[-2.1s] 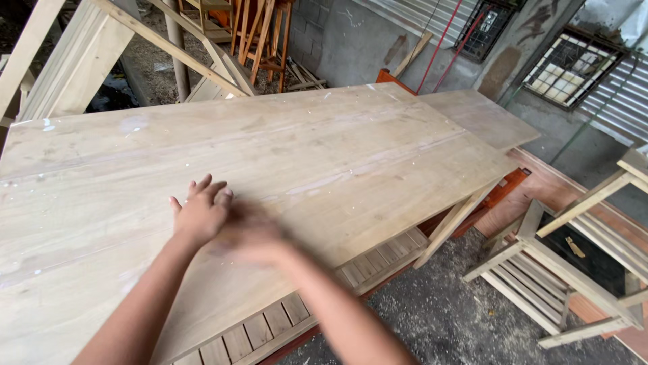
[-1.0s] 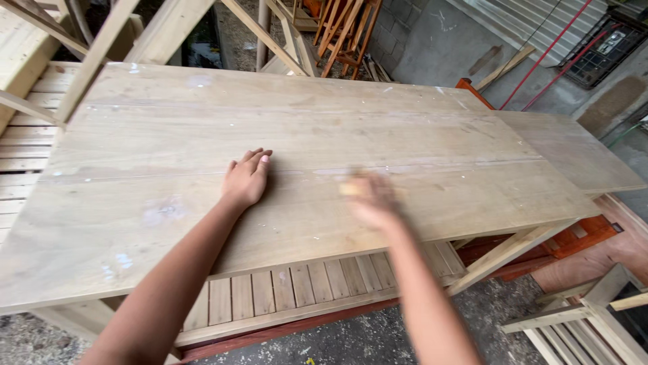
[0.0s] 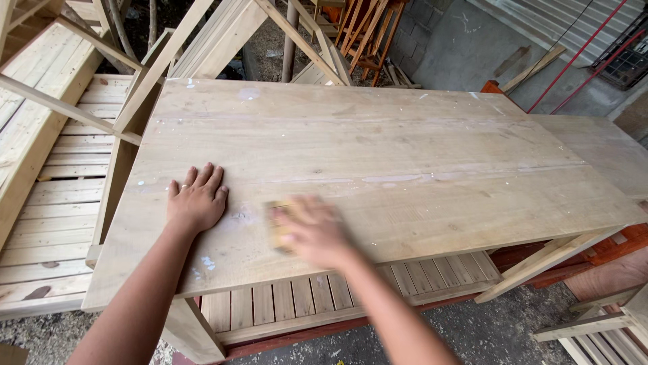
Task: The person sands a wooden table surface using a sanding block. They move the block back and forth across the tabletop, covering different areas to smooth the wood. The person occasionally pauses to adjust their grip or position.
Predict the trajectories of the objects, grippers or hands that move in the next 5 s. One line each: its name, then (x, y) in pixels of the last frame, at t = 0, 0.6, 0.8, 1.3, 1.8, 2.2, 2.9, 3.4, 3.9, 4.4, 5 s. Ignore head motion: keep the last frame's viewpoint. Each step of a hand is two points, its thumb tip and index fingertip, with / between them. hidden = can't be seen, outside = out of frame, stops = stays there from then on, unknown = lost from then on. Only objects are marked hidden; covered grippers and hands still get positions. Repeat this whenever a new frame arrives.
yellow sandpaper sheet: (289, 223) (256, 177) (190, 213) (462, 213) (179, 191) (447, 186) (353, 229) (345, 217) (484, 205) (392, 211) (350, 223)
left hand: (223, 188)/(216, 165) (160, 175)/(156, 163) (140, 170)/(156, 164) (162, 184)/(158, 172) (127, 171)/(130, 159) (142, 175)/(142, 162) (302, 182)/(292, 162) (306, 165)/(305, 154) (299, 173)/(293, 155) (300, 174)/(295, 155) (314, 176)/(300, 151)
right hand: (282, 238)/(277, 213) (223, 193)/(237, 164) (136, 244)/(139, 216) (430, 199)/(439, 185) (152, 216)/(145, 182) (422, 174)/(435, 162) (323, 239)/(328, 210) (317, 232)/(321, 204) (453, 189)/(467, 176) (370, 222)/(370, 196) (327, 243)/(316, 216)

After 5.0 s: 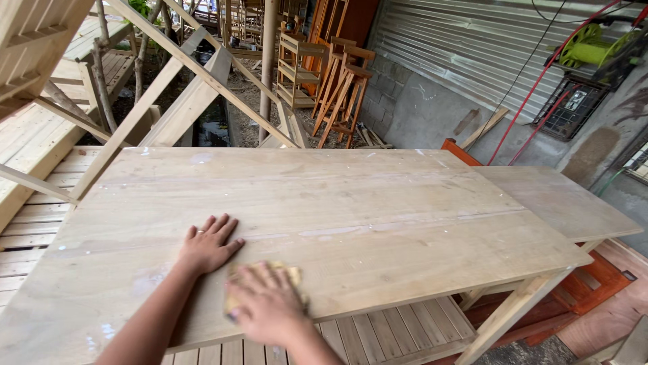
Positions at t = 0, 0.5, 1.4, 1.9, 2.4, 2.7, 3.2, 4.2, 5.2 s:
yellow sandpaper sheet: (267, 286) (487, 272) (430, 287) (449, 276) (346, 266) (480, 230) (387, 241) (420, 225) (463, 192)
left hand: (243, 239)/(234, 216) (247, 241)/(239, 216) (309, 248)/(310, 220) (381, 248)/(381, 232) (412, 219)/(403, 199) (390, 228)/(384, 210) (372, 211)/(364, 198) (383, 211)/(371, 200) (343, 194)/(326, 180)
right hand: (239, 308)/(233, 279) (458, 261)/(466, 246) (390, 275)/(408, 257) (420, 278)/(422, 254) (363, 279)/(365, 237) (454, 230)/(461, 211) (361, 252)/(360, 221) (410, 242)/(400, 224) (442, 194)/(445, 182)

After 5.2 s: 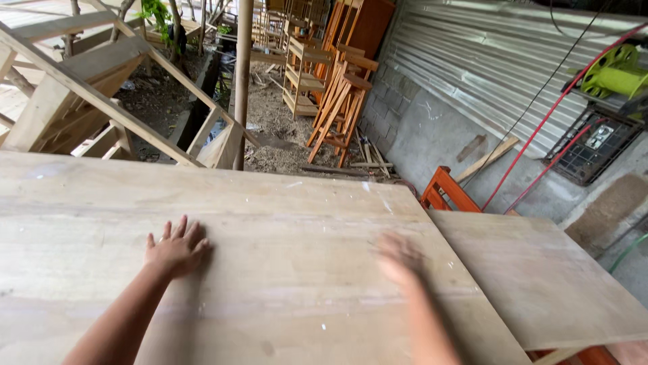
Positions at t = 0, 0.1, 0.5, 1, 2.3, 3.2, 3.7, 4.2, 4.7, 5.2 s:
yellow sandpaper sheet: (402, 250) (469, 275) (247, 250) (432, 230) (419, 212) (408, 206) (193, 212) (171, 222) outside (151, 209)
left hand: (213, 239)/(201, 216) (208, 240)/(194, 216) (160, 212)/(146, 194) (200, 215)/(178, 202) (254, 212)/(242, 199) (250, 204)/(240, 192) (199, 201)/(198, 183) (207, 226)/(186, 203) outside (154, 228)/(166, 218)
right hand: (371, 250)/(383, 232) (429, 263)/(443, 250) (217, 270)/(219, 239) (402, 215)/(415, 205) (411, 200)/(417, 210) (380, 195)/(389, 180) (149, 222)/(147, 194) (231, 185)/(225, 175) (215, 199)/(219, 192) (206, 205)/(216, 179)

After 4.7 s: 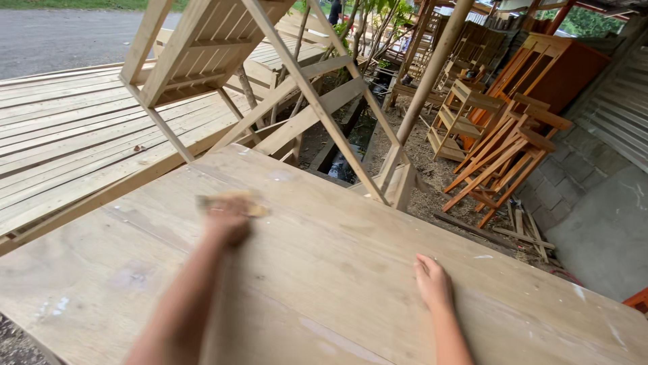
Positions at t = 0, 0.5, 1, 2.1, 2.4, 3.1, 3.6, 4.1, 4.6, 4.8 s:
yellow sandpaper sheet: (232, 205) (348, 241) (274, 189) (298, 188) (228, 169) (263, 166) (211, 160) (259, 189) (277, 206) (212, 176)
left hand: (252, 202)/(248, 188) (349, 263)/(355, 253) (292, 190)/(293, 171) (313, 196)/(319, 183) (241, 174)/(244, 161) (273, 166)/(275, 165) (212, 162)/(216, 150) (260, 205)/(271, 195) (282, 224)/(291, 212) (218, 190)/(224, 187)
right hand: (414, 256)/(415, 246) (405, 259)/(420, 235) (418, 252)/(424, 243) (442, 254)/(440, 248) (353, 231)/(354, 222) (318, 214)/(327, 206) (312, 209)/(320, 204) (325, 215)/(333, 209) (306, 207)/(314, 197) (301, 209)/(310, 200)

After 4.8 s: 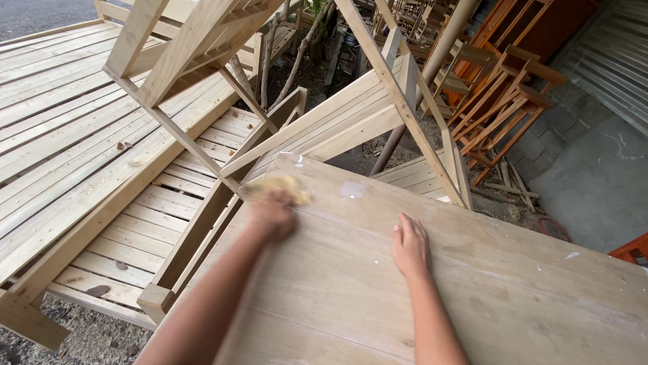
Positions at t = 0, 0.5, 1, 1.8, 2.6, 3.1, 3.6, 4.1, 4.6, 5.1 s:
yellow sandpaper sheet: (274, 192) (349, 186) (267, 177) (496, 321) (277, 301) (380, 301) (270, 276) (395, 273) (228, 244) (440, 314)
left hand: (288, 210)/(288, 201) (363, 202)/(366, 187) (277, 187)/(274, 168) outside/(527, 332) (318, 313)/(307, 274) (409, 325)/(408, 291) (301, 284)/(299, 254) (418, 293)/(419, 269) (267, 241)/(252, 214) (478, 346)/(477, 315)
right hand: (395, 225)/(399, 212) (395, 229)/(398, 215) (389, 224)/(392, 208) (554, 304)/(541, 290) (452, 332)/(450, 312) (470, 323)/(464, 302) (460, 320)/(465, 294) (504, 310)/(514, 289) (513, 313)/(495, 290) (530, 315)/(506, 291)

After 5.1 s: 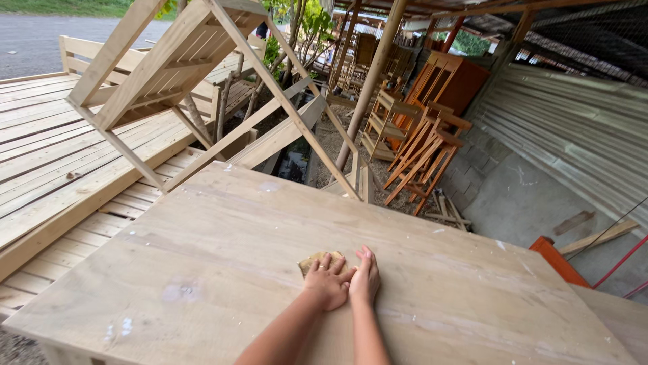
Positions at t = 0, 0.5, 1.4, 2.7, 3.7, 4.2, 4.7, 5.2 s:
yellow sandpaper sheet: (325, 266) (75, 278) (253, 263) (300, 284) (464, 334) (332, 286) (430, 326) (395, 344)
left hand: (348, 283)/(353, 266) (118, 274)/(124, 247) (270, 271)/(278, 263) (297, 271)/(295, 258) (272, 252)/(265, 234) (267, 244)/(263, 236) (272, 239)/(274, 236) (277, 247)/(269, 239)
right hand: (370, 246)/(363, 239) (340, 245)/(338, 246) (359, 256)/(356, 259) (356, 294)/(359, 269) (439, 296)/(475, 302) (301, 276)/(319, 253) (402, 300)/(429, 292) (360, 322)/(381, 302)

